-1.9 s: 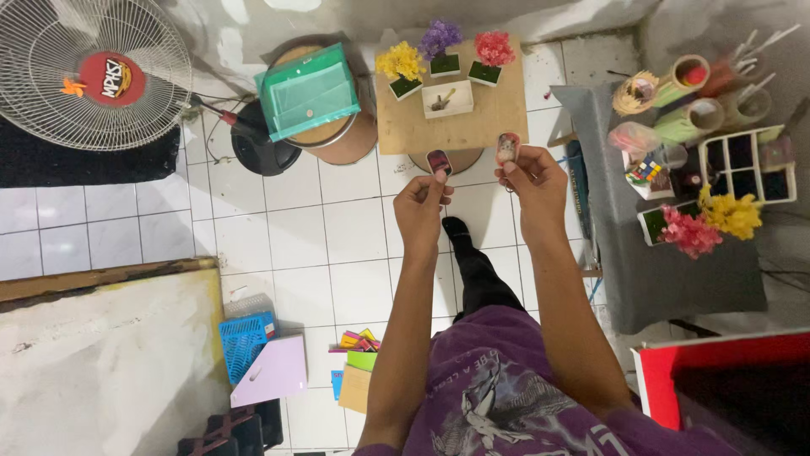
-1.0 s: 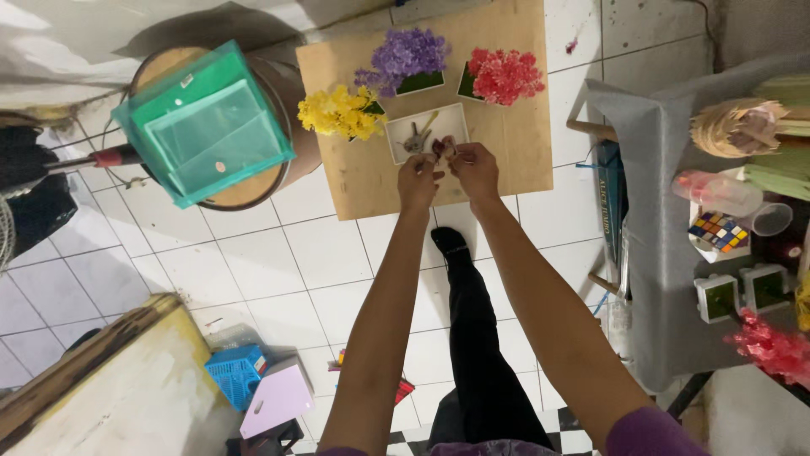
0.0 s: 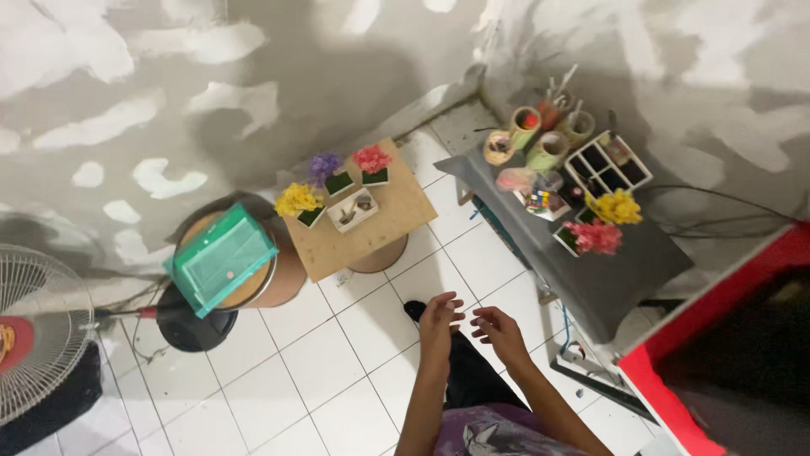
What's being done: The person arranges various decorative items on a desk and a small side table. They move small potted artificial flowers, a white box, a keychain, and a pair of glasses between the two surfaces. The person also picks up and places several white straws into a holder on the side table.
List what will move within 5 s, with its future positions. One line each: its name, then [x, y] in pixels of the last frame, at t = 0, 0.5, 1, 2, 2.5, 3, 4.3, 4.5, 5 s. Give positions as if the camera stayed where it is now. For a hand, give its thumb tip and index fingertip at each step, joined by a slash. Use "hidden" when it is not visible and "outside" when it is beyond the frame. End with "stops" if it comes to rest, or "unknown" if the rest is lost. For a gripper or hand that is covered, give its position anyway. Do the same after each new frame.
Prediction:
colorful keychain with white paper note: hidden outside outside outside outside outside [795, 249] [663, 243] [459, 247]
gray fob keychain: hidden outside outside outside outside outside outside [754, 213] [502, 199]
left hand: [450, 304]/[455, 297] [640, 365]/[647, 351] outside outside outside outside outside/[802, 246] [680, 258]/[654, 250] [458, 262]/[437, 266]
right hand: [479, 320]/[472, 314] [670, 374]/[670, 362] outside outside outside outside outside outside [514, 217]/[505, 208]

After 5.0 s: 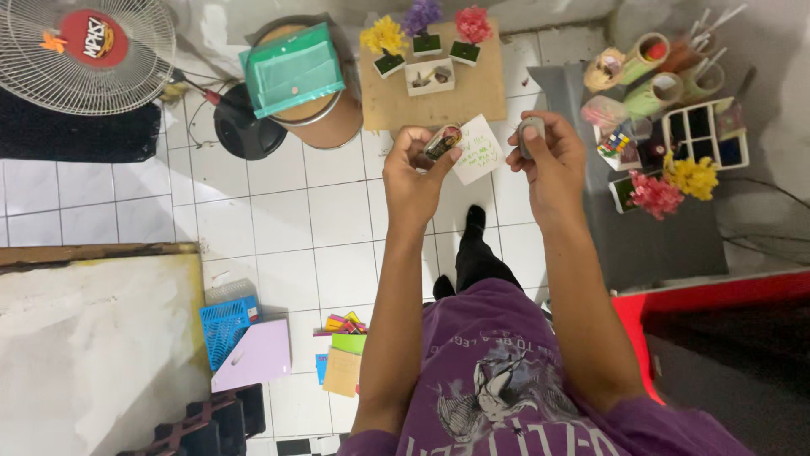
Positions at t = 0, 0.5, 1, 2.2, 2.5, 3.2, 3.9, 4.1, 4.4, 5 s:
colorful keychain with white paper note: [467, 148] [427, 97] [429, 105] [436, 108] [426, 118] [426, 118] [426, 118] [426, 118] [426, 118] hidden
gray fob keychain: [530, 133] [483, 97] [458, 117] [453, 117] [453, 117] [453, 117] hidden hidden hidden hidden
left hand: [458, 149]/[437, 144] [417, 89]/[402, 86] [421, 95]/[409, 92] [424, 99]/[418, 103] [416, 125]/[412, 127] [358, 168]/[360, 168] [220, 429]/[234, 414] outside outside outside
right hand: [528, 129]/[524, 119] [472, 70]/[470, 69] [452, 92]/[449, 91] [476, 157]/[472, 156] [473, 168]/[470, 169] [423, 162]/[417, 161] [230, 389]/[228, 391] outside outside outside

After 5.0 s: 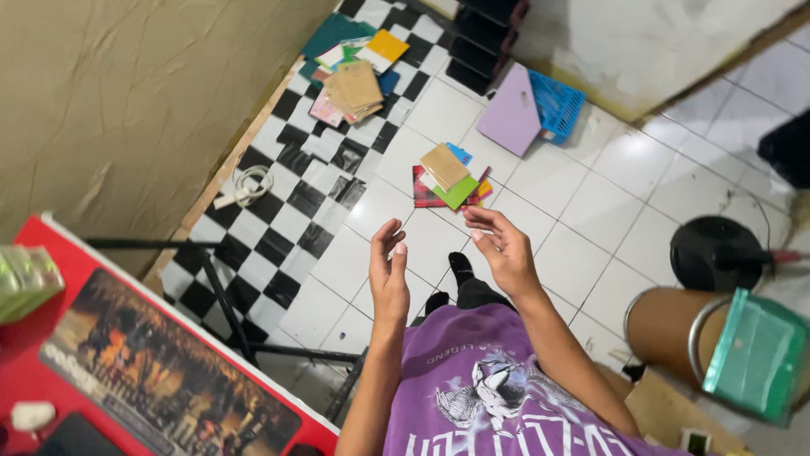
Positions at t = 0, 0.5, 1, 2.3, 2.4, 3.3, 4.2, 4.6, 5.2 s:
black-framed sunglasses: hidden outside outside outside outside outside outside [294, 433] [355, 427]
left hand: [402, 242]/[395, 221] [298, 350]/[278, 340] outside/[202, 449] outside outside outside outside outside outside
right hand: [474, 235]/[471, 211] [338, 278]/[320, 261] [221, 382]/[202, 373] outside outside outside outside outside outside

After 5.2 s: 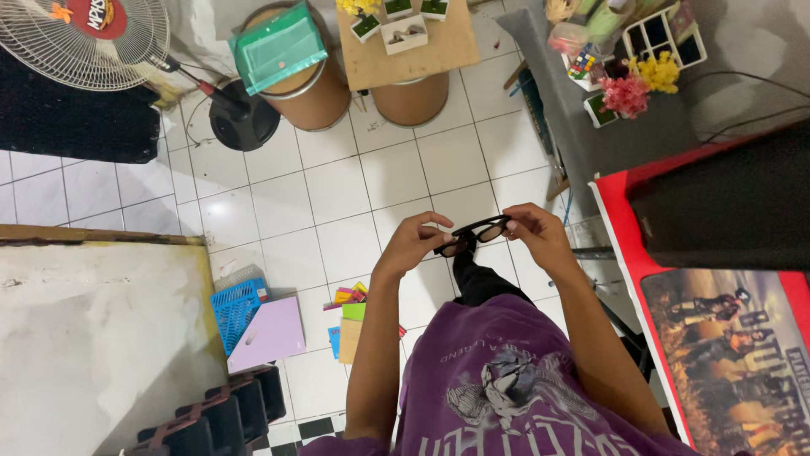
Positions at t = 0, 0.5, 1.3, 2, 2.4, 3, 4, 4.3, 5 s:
black-framed sunglasses: [473, 236] [431, 128] [384, 31] outside outside outside outside outside hidden
left hand: [449, 239]/[451, 227] [387, 100]/[388, 97] outside outside outside outside outside [487, 6]/[500, 16] [548, 184]/[555, 202]
right hand: [509, 224]/[503, 215] [460, 103]/[458, 98] outside outside outside outside [462, 25]/[455, 26] [529, 106]/[536, 105] [504, 302]/[517, 295]

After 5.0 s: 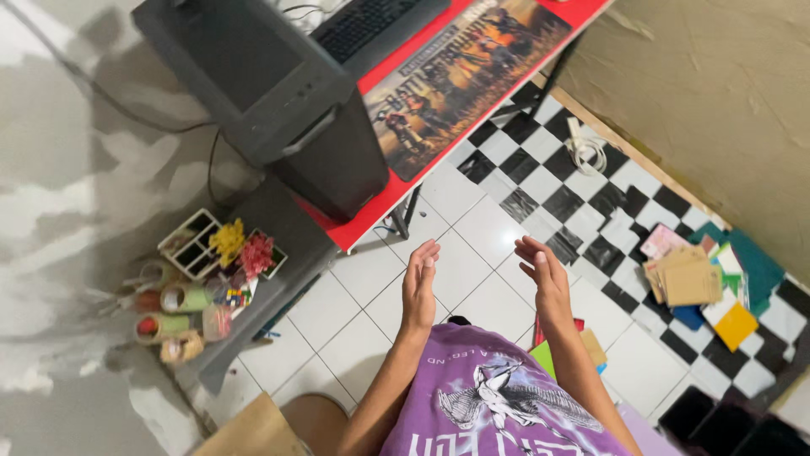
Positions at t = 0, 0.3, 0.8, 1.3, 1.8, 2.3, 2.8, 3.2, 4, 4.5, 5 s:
left hand: [427, 258]/[433, 242] [485, 263]/[494, 252] [614, 305]/[612, 303] [766, 368]/[766, 344] outside outside outside outside outside outside outside
right hand: [540, 252]/[523, 240] [608, 299]/[596, 282] [687, 378]/[686, 373] outside outside outside outside outside outside outside outside

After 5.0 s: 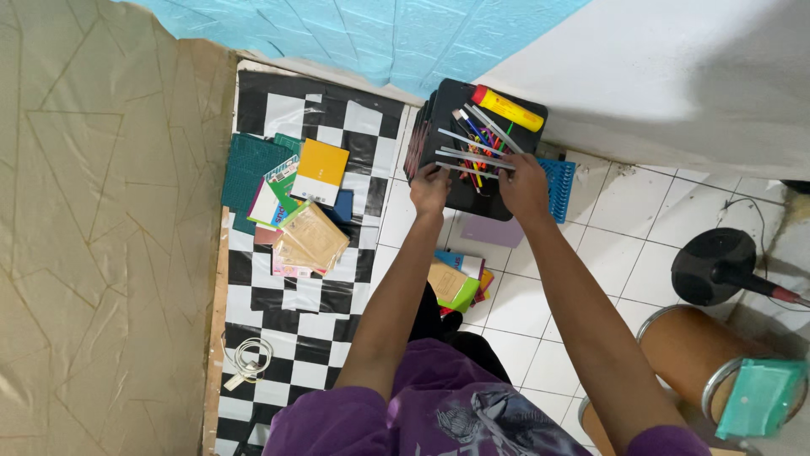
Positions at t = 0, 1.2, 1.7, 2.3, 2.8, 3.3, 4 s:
bunch of white straws: [470, 165] [465, 169] [464, 173] [467, 179] [505, 197] [554, 246] outside
bunch of white straws: [481, 138] [482, 156] [483, 160] [488, 150] [573, 217] [596, 287] outside
left hand: [447, 166]/[438, 164] [461, 158]/[460, 159] [463, 159]/[464, 165] [467, 161]/[465, 167] [531, 194]/[528, 189] [609, 274]/[614, 262] outside
right hand: [503, 170]/[504, 159] [490, 177]/[493, 169] [489, 181]/[490, 174] [501, 176]/[508, 173] [579, 243]/[582, 242] [625, 334]/[626, 333] outside

